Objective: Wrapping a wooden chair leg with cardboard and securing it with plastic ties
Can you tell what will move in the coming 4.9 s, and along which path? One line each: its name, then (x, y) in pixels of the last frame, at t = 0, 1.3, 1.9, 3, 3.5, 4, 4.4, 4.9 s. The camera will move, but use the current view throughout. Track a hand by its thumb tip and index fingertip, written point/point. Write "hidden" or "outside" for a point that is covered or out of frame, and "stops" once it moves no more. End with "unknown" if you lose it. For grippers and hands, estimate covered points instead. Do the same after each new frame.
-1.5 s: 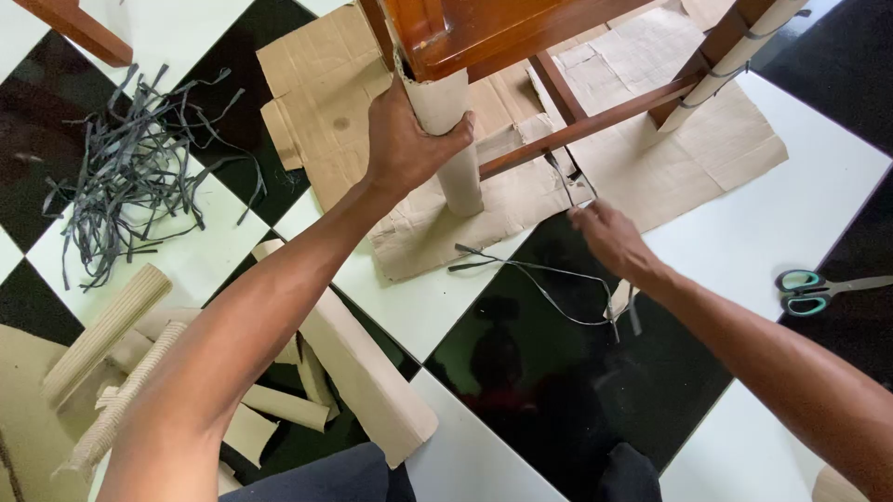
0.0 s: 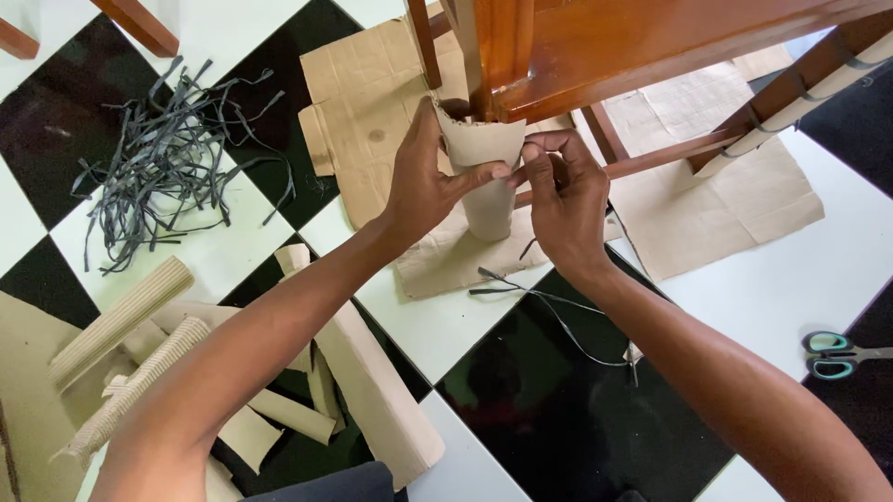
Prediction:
dark plastic tie: (537, 216) (528, 253) (530, 249) (536, 182) (563, 163) (547, 167) (535, 164) (524, 156)
left hand: (514, 166)/(466, 104) (492, 158)/(432, 138) (502, 156)/(462, 96) (502, 165)/(450, 93) (498, 176)/(469, 117) (472, 135)/(467, 72) (446, 76)/(474, 113) (453, 85)/(472, 114)
right hand: (537, 149)/(524, 153) (530, 142)/(515, 137) (532, 137)/(509, 139) (528, 102)/(513, 108) (524, 173)/(531, 154) (510, 165)/(524, 162) (500, 151)/(507, 141) (503, 153)/(493, 144)

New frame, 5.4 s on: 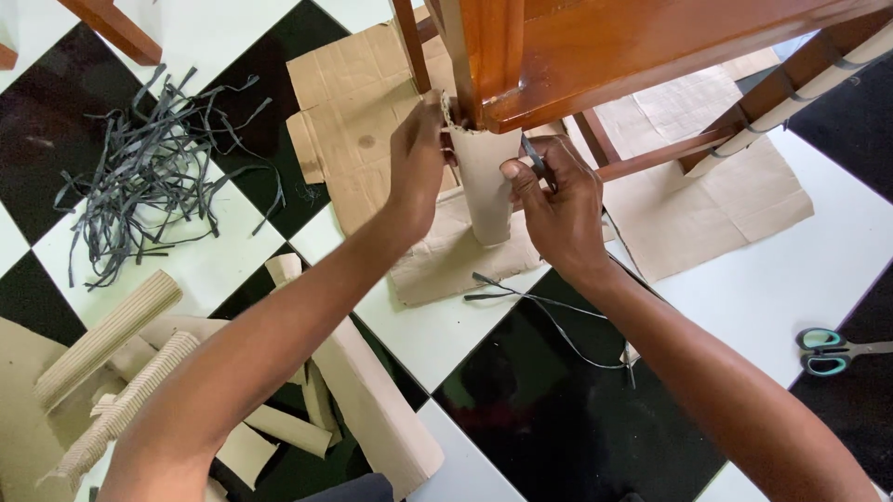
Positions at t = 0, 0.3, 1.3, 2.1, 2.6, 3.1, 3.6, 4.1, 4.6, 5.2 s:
cardboard sleeve: (487, 174) (488, 171) (490, 179) (496, 185) (481, 186) (483, 197) stops
dark plastic tie: (536, 160) (536, 166) (451, 110) (511, 160) (446, 176) (434, 175) (459, 180) (465, 171) (466, 186) (491, 171)
left hand: (430, 95)/(458, 114) (495, 166)/(436, 112) (492, 174)/(450, 57) (497, 164)/(465, 149) (481, 167)/(440, 171) (461, 172)/(456, 193) (468, 197)/(453, 216) (490, 229)/(469, 246) (446, 155)/(468, 155) (482, 178)/(470, 175)
right hand: (508, 159)/(512, 163) (514, 161)/(510, 164) (519, 133)/(507, 123) (557, 165)/(527, 152) (475, 176)/(493, 185) (451, 171)/(456, 168) (482, 177)/(479, 170) (475, 168)/(472, 164) (475, 173)/(463, 181) (502, 164)/(497, 176)

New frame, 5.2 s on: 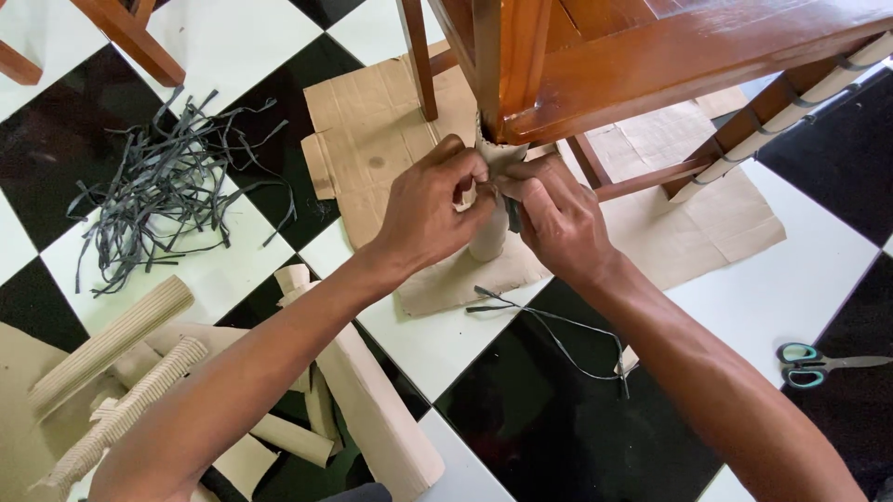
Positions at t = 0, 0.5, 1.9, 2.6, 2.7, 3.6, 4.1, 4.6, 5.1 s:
left hand: (488, 191)/(478, 188) (504, 176)/(500, 189) (424, 132)/(412, 148) (460, 157)/(459, 178) (454, 147)/(454, 170) (486, 176)/(471, 173) (483, 181)/(492, 187) (502, 191)/(497, 182) (500, 189)/(494, 180)
right hand: (508, 178)/(503, 189) (505, 189)/(501, 196) (520, 173)/(521, 198) (522, 189)/(529, 200) (522, 180)/(531, 190) (504, 181)/(513, 181) (513, 183)/(506, 193) (489, 204)/(483, 214) (501, 195)/(503, 185)

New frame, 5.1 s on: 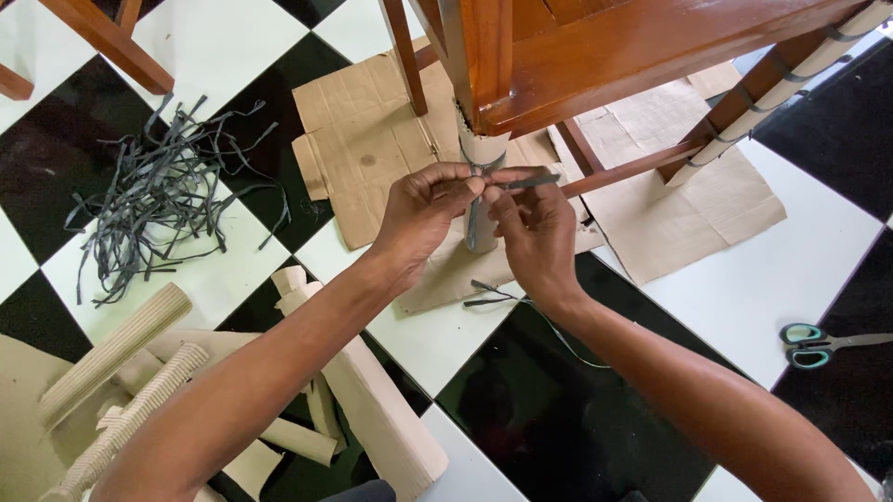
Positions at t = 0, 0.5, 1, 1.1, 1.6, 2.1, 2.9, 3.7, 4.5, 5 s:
dark plastic tie: (483, 174) (473, 169) (470, 167) (471, 168) (471, 171) (469, 168) (471, 167) (487, 157) stops
left hand: (488, 185)/(483, 176) (476, 180)/(472, 177) (471, 179)/(470, 182) (471, 181)/(471, 184) (473, 187)/(477, 192) (454, 175)/(461, 181) (472, 182)/(464, 184) outside unknown
right hand: (489, 191)/(491, 180) (483, 163)/(489, 169) (480, 170)/(488, 175) (479, 171)/(485, 173) (478, 173)/(479, 168) (473, 179)/(472, 170) (483, 171)/(483, 176) (644, 215)/(657, 222) (589, 271)/(582, 268) (548, 298)/(549, 276)

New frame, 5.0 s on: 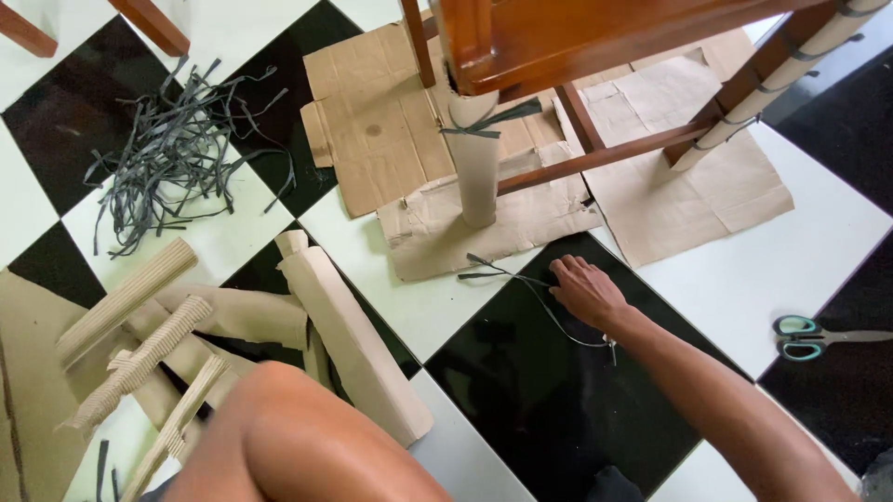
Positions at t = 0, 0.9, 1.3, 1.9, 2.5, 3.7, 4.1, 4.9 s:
dark plastic tie: (544, 283) (513, 131) (531, 244) (510, 167) (504, 161) (476, 183) (461, 184) (481, 198)
dark plastic tie: (551, 314) (589, 238) (499, 246) (555, 327) stops
left hand: outside (502, 155)/(461, 120) (502, 154)/(464, 124) (498, 165)/(449, 117) (446, 140)/(442, 143) (474, 228)/(466, 230) (497, 229)/(479, 238) (472, 201)/(472, 192)
right hand: (555, 292)/(557, 270) (535, 134)/(533, 152) (557, 250)/(571, 257) (505, 138)/(503, 160) (516, 135)/(526, 157) (490, 185)/(483, 184) (484, 188)/(473, 184) (485, 196)/(495, 212)

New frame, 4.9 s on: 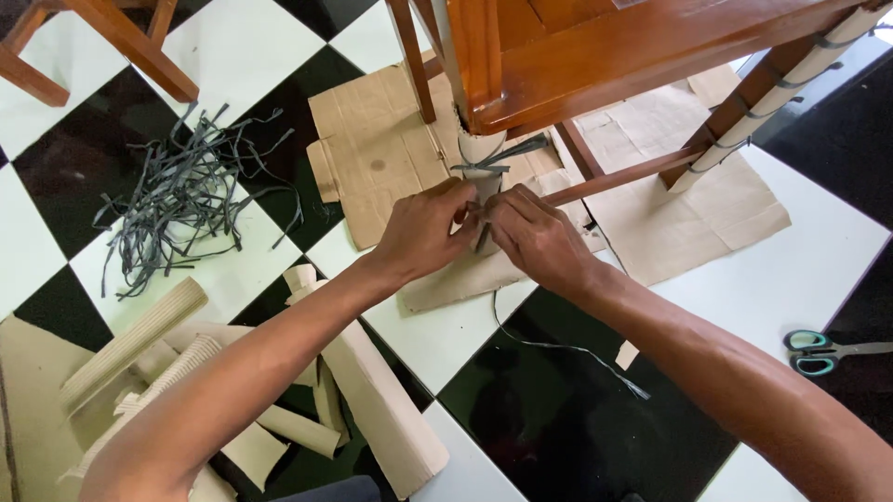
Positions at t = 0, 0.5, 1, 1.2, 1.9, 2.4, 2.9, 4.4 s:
dark plastic tie: (481, 216) (490, 206) (483, 179) (482, 185) (477, 178) (487, 180) (485, 181) (491, 198)
left hand: (472, 217)/(472, 209) (483, 199)/(481, 213) (444, 174)/(447, 175) (443, 165)/(454, 185) (435, 160)/(440, 179) (474, 182)/(470, 188) (466, 188)/(468, 188) (480, 188)/(482, 194)
right hand: (485, 213)/(494, 228) (499, 204)/(493, 215) (517, 187)/(515, 194) (514, 188)/(500, 208) (510, 176)/(502, 195) (498, 188)/(502, 190) (504, 189)/(504, 190) (480, 197)/(480, 205)

